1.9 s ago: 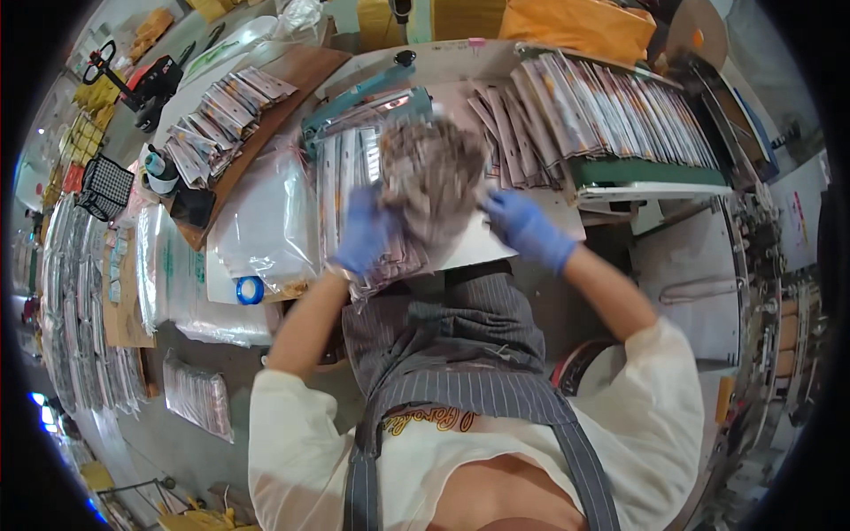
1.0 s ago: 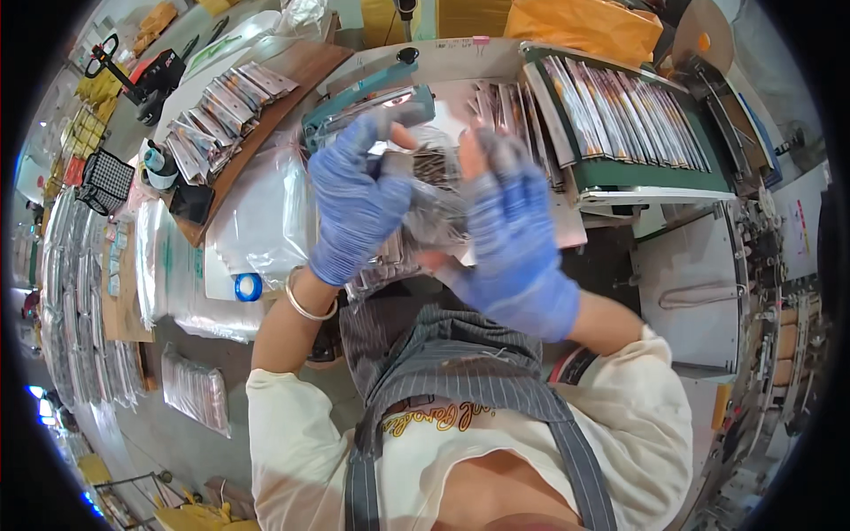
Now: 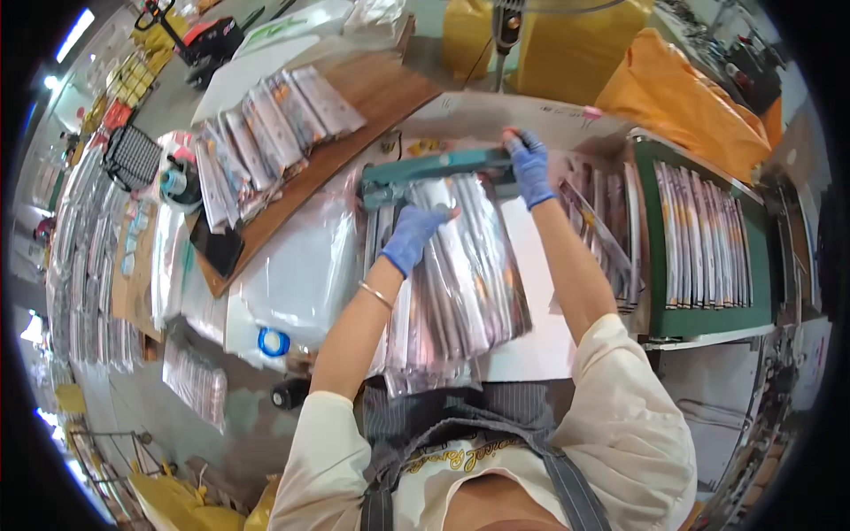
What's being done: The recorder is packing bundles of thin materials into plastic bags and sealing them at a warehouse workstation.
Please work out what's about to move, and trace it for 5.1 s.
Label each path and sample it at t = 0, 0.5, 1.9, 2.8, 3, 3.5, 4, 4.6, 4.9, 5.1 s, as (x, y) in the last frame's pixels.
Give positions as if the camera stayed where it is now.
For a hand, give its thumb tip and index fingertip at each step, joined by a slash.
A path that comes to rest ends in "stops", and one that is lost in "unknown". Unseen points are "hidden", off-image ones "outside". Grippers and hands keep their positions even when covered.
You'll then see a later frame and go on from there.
large clear bag with green print: (183, 279) (183, 279) (188, 346) (293, 494) (280, 491) (315, 472) (347, 477) (337, 481) (333, 476) (319, 452)
bagged bundle of long packets: (465, 272) (469, 274) (482, 280) (482, 280) (482, 280) (482, 280) (488, 265) (398, 267) (378, 257) (352, 303)
bagged bundle of long packets: (394, 299) (394, 299) (394, 299) (394, 299) (394, 299) (394, 299) (394, 299) (394, 299) (333, 284) (346, 361)
left hand: (460, 212)/(449, 207) (397, 363)/(368, 345) (219, 349)/(224, 354) (268, 472)/(279, 470) (275, 479)/(287, 479) (270, 442)/(264, 442) (288, 468)/(272, 445) (282, 479)/(270, 456) (282, 476)/(269, 451) (276, 453)/(262, 423)
right hand: (506, 136)/(505, 132) (512, 245)/(523, 221) (317, 370)/(304, 344) (315, 424)/(316, 422) (297, 433)/(293, 424) (402, 457)/(387, 447) (505, 259)/(502, 264) (403, 262)/(413, 273) (391, 255)/(394, 262) (372, 309)/(373, 313)

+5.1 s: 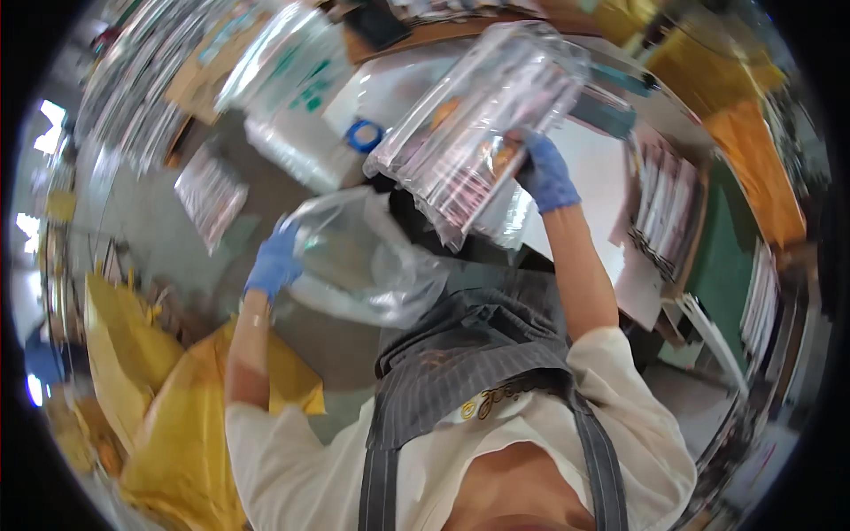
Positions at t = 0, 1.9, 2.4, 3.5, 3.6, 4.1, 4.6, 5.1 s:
large clear bag with green print: (361, 259) (312, 253) stops
bagged bundle of long packets: (505, 219) (529, 154) (534, 128) stops
bundle of long thin packets: (664, 206) (664, 206) (633, 179) (596, 219) (579, 257) (545, 256) (529, 248) (514, 244)
small clear plastic bag: hidden hidden hidden (445, 89) (445, 89) (434, 94) (440, 85) (480, 95)
left hand: (294, 257)/(298, 218) (447, 273)/(445, 277) (644, 168)/(634, 155) (592, 193)/(594, 188) (568, 205)/(568, 207) (428, 109)/(426, 98) (436, 115)/(436, 100) (475, 148)/(468, 144)
right hand: (516, 128)/(513, 133) (493, 196)/(498, 193) (660, 167)/(646, 170) (601, 171)/(588, 144) (577, 191)/(559, 176) (559, 195)/(545, 203) (535, 186)/(525, 189) (506, 169)/(495, 174)

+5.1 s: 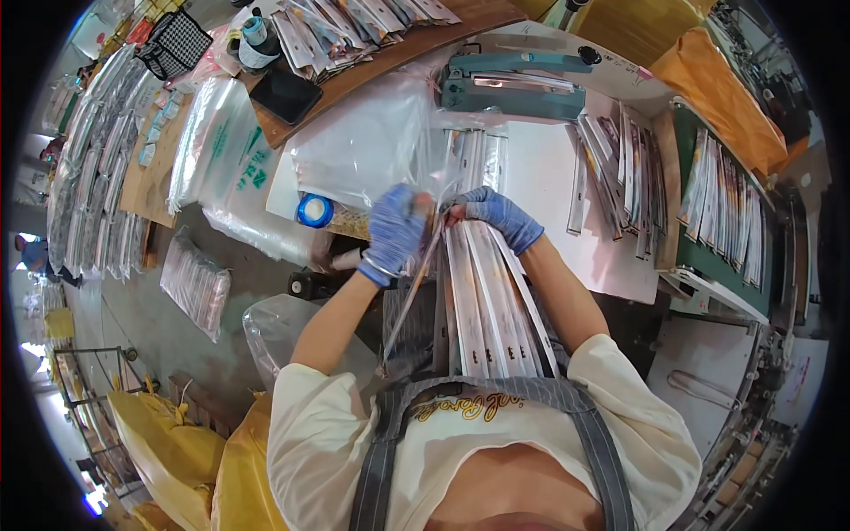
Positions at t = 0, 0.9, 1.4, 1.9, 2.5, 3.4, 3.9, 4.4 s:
bagged bundle of long packets: (471, 166) (471, 166) (471, 166) (471, 166) (471, 166) (471, 166) (471, 166) (387, 324)
bundle of long thin packets: (485, 299) (490, 301) (490, 328) (549, 321) (608, 208) (532, 161) (505, 164) (468, 285)
small clear plastic bag: (405, 153) (412, 159) (436, 192) (562, 307) (652, 215) (538, 146) (510, 149) (445, 290)
left hand: (422, 197)/(413, 194) (409, 220)/(402, 202) (423, 274)/(440, 248) (504, 340)/(536, 325) (583, 126)/(579, 132) (521, 131)/(501, 119) (490, 136)/(474, 112) (447, 329)/(425, 291)
right hand: (459, 209)/(450, 215) (465, 214)/(458, 222) (438, 236)/(425, 235) (565, 342)/(552, 323) (640, 183)/(662, 157) (582, 66)/(578, 64) (575, 89)/(582, 87) (501, 325)/(490, 284)

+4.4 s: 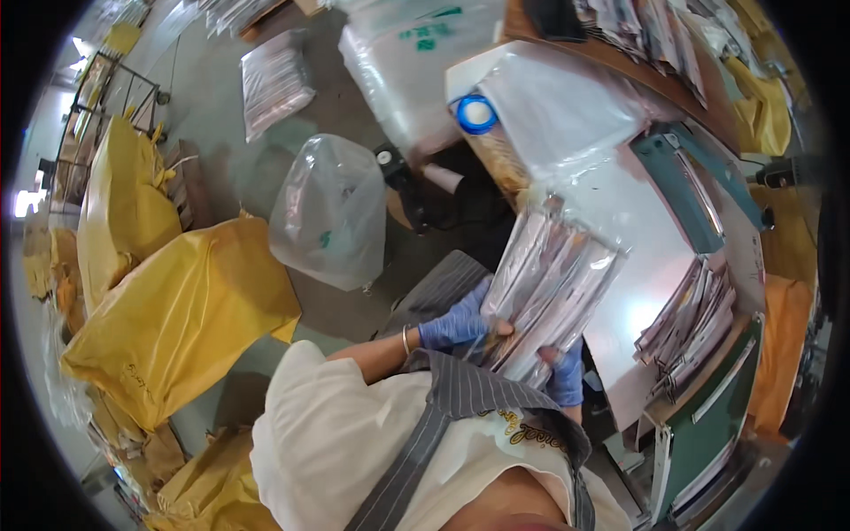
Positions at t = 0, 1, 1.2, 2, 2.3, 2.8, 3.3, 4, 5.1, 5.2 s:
large clear bag with green print: (328, 212) (357, 215) (332, 231) (393, 239) stops
bagged bundle of long packets: (531, 285) (280, 192) (333, 227) hidden hidden hidden hidden hidden hidden hidden
bundle of long thin packets: (564, 299) (248, 243) (324, 235) hidden hidden hidden hidden hidden hidden hidden
small clear plastic bag: (564, 292) (243, 243) (319, 231) hidden hidden hidden hidden hidden hidden hidden
bundle of long thin packets: (688, 321) (688, 321) (688, 321) (688, 321) (683, 319) (602, 297) (679, 249) (558, 342) (544, 336) (538, 332)
small clear plastic bag: (564, 113) (564, 113) (564, 113) (564, 113) (564, 113) (564, 113) (564, 113) (564, 113) (593, 172) (600, 187)
left hand: (514, 318)/(513, 267) (245, 214)/(258, 197) (273, 229)/(270, 192) (358, 203)/(341, 164) (664, 313)/(669, 278) (656, 292)/(658, 279) (652, 249)/(657, 256) (595, 301)/(587, 292) (535, 197)/(564, 173) (535, 214)/(569, 197)
right hand: (549, 351)/(559, 308) (333, 248)/(339, 215) (349, 246)/(352, 226) (496, 255)/(526, 210) (722, 336)/(719, 358) (664, 334)/(642, 319) (663, 345)/(735, 324) (634, 303)/(619, 293) (611, 276)/(597, 272) (603, 270)/(589, 266)

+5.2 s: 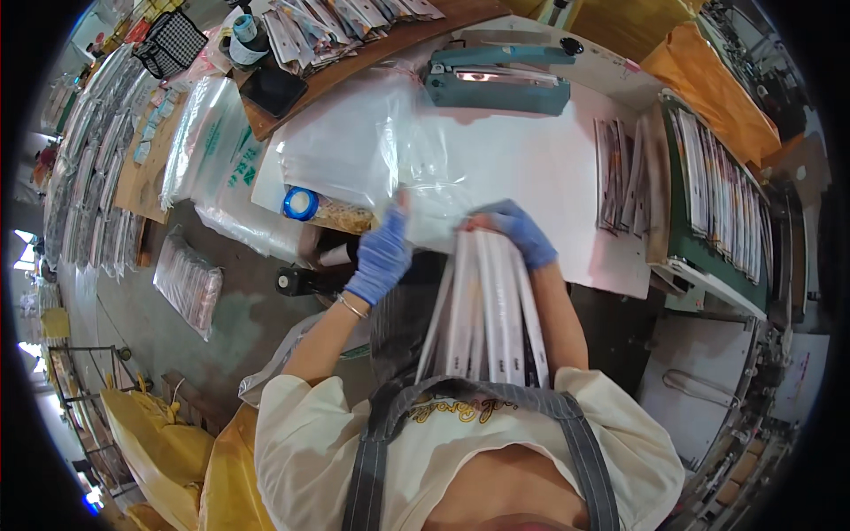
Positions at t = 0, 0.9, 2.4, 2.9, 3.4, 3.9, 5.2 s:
bundle of long thin packets: (482, 305) (496, 172) (502, 162) (478, 175) (472, 170) (485, 161) (485, 161)
small clear plastic bag: (418, 166) (495, 197) (503, 156) (478, 169) (472, 162) (486, 153) (486, 153)
bundle of long thin packets: (622, 175) (622, 175) (622, 175) (622, 175) (622, 175) (622, 175) (603, 203)
small clear plastic bag: hidden hidden (356, 134) (359, 135) (370, 133) (444, 117) (442, 132)
left hand: (394, 231)/(401, 197) (433, 146)/(447, 127) (442, 230)/(438, 218) (368, 145)/(364, 141) (388, 157)/(386, 131) (492, 188)/(495, 168) (560, 278)/(551, 249)
right hand: (471, 221)/(462, 227) (569, 226)/(570, 214) (575, 60)/(568, 57) (435, 178)/(444, 160) (426, 173)/(431, 168) (730, 199)/(739, 207) (605, 262)/(615, 210)

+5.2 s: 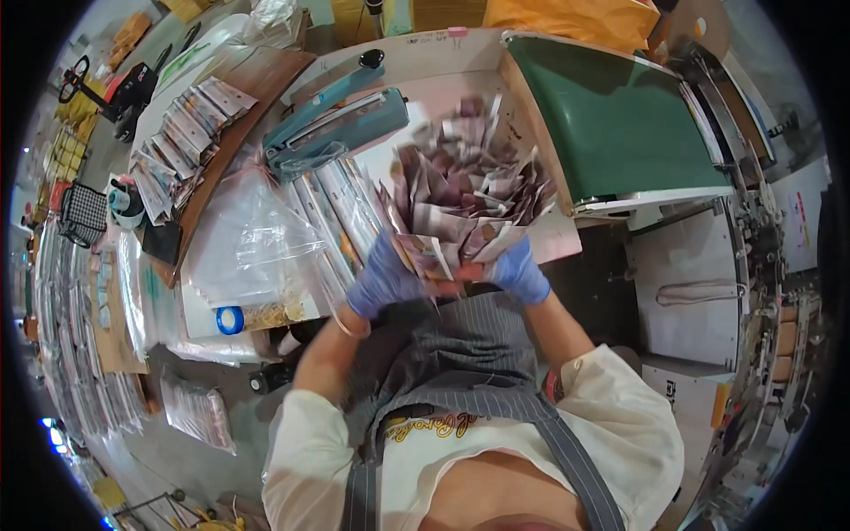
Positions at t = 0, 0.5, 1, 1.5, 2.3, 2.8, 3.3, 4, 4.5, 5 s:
teal heat sealer: (335, 123) (335, 123) (335, 123) (335, 123) (335, 123) (335, 123) (315, 133) (325, 131) (343, 119) (343, 119)
large clear bag with green print: (270, 422) (270, 422) (270, 422) (270, 422) (270, 422) (270, 422) (270, 422) (270, 422) (270, 422) (334, 444)
bundle of long thin packets: (339, 219) (339, 219) (339, 219) (339, 219) (339, 219) (339, 219) (339, 219) (339, 219) (394, 341) outside
small clear plastic bag: (335, 212) (335, 212) (335, 212) (335, 212) (335, 212) (335, 212) (335, 212) (335, 212) (392, 341) outside
bundle of long thin packets: (462, 199) (421, 210) (390, 346) (412, 323) (423, 220) (408, 183) (398, 185) (369, 212) (387, 310) (204, 522)
small clear plastic bag: (266, 239) (266, 239) (232, 265) (335, 276) (414, 233) (389, 171) (378, 166) (372, 200) (360, 309) outside
left hand: (451, 296)/(433, 270) (437, 259)/(417, 178) (268, 269)/(251, 264) (378, 338)/(389, 318) (385, 174)/(382, 181) (419, 229)/(402, 144) (355, 149)/(354, 153) (328, 173)/(334, 173) (400, 361)/(373, 335) (279, 478)/(272, 469)
right hand: (467, 270)/(463, 207) (413, 241)/(418, 155) (338, 282)/(330, 287) (422, 319)/(409, 311) (447, 206)/(468, 148) (406, 152)/(408, 125) (342, 45)/(341, 46) (383, 87)/(388, 84) (408, 346)/(407, 301) (245, 504)/(195, 479)

